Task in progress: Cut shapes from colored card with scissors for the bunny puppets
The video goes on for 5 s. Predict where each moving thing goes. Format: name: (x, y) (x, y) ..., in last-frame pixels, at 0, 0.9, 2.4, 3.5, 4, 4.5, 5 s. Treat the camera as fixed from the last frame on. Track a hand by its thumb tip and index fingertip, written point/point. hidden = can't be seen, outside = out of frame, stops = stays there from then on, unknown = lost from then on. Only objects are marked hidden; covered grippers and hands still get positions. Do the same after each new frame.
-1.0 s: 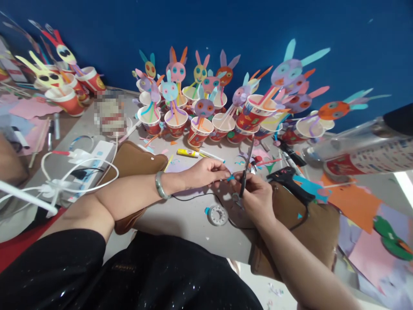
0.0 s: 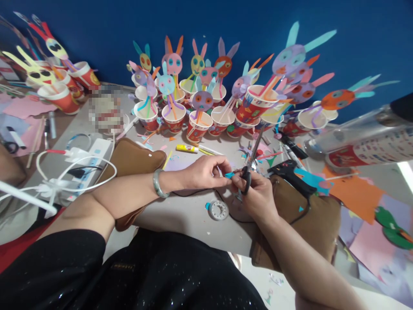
black-handled scissors: (250, 164) (254, 164) (252, 165) (249, 166) (249, 167) (314, 174) (258, 160)
small turquoise card piece: (230, 175) (231, 175) (231, 180) (231, 178) (231, 176) (221, 145) (222, 147)
left hand: (231, 182)/(228, 174) (231, 167)/(228, 177) (228, 174)/(227, 176) (231, 178)/(227, 177) (232, 179)/(227, 178) (222, 146)/(216, 148) (226, 147)/(216, 150)
right hand: (230, 176)/(235, 182) (233, 175)/(235, 181) (232, 177)/(236, 184) (228, 177)/(236, 185) (228, 178)/(237, 185) (266, 178)/(267, 179) (259, 165)/(259, 162)

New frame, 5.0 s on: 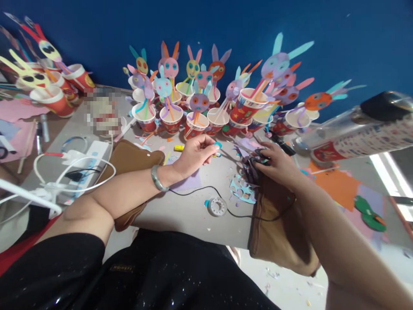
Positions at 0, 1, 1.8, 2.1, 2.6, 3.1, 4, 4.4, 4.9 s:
black-handled scissors: (252, 158) (337, 175) (229, 173) (226, 174) (272, 156) (248, 162) (244, 163) (244, 164) (232, 172)
small turquoise card piece: (219, 146) (222, 151) (232, 171) (232, 173) (227, 162) (229, 169) (230, 173) (230, 169) (226, 156)
left hand: (223, 146)/(214, 148) (225, 153)/(217, 155) (232, 171)/(227, 171) (235, 175)/(227, 176) (231, 163)/(223, 165) (232, 169)/(224, 172) (229, 175)/(227, 176) (231, 170)/(225, 171) (229, 156)/(222, 160)
right hand: (253, 163)/(253, 160) (325, 185)/(335, 188) (227, 179)/(230, 189) (225, 182)/(226, 186) (255, 165)/(252, 174) (230, 173)/(233, 174) (227, 174)/(235, 179) (227, 174)/(234, 180) (224, 187)/(225, 182)

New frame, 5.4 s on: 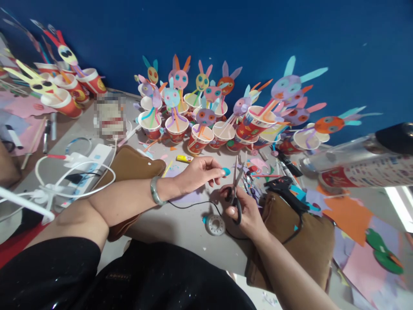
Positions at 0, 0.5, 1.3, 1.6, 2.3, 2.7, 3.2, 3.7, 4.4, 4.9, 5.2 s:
right hand: (227, 208)/(226, 199) (229, 208)/(226, 200) (224, 210)/(220, 201) (224, 210)/(219, 202) (225, 210)/(222, 205) (226, 210)/(223, 206) (227, 211)/(225, 208) (228, 213)/(226, 210) stops

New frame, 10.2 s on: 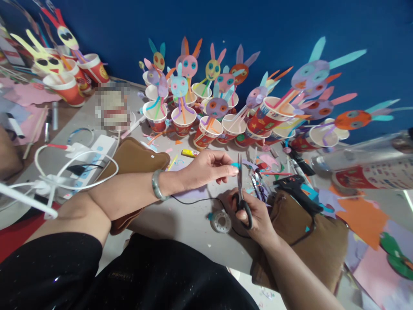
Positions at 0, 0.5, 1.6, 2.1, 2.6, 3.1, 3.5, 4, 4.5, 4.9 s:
left hand: (244, 172)/(232, 173) (241, 173)/(230, 175) (238, 161)/(231, 170) (241, 172)/(231, 174) (241, 173)/(230, 174) (240, 172)/(230, 173) (239, 169)/(230, 172) (243, 163)/(232, 170) (240, 172)/(232, 174) (240, 174)/(232, 177)

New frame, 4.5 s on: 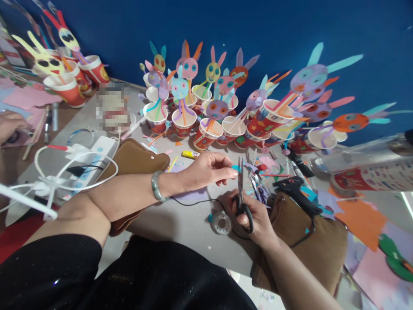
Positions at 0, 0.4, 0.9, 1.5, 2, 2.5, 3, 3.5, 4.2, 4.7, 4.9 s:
left hand: (240, 174)/(232, 176) (240, 176)/(232, 179) (240, 176)/(232, 178) (239, 174)/(231, 176) (238, 173)/(231, 174) (241, 162)/(233, 172) (240, 176)/(232, 176) (240, 175)/(231, 176) (238, 172)/(230, 173) (237, 170)/(228, 172) (235, 166)/(229, 170)

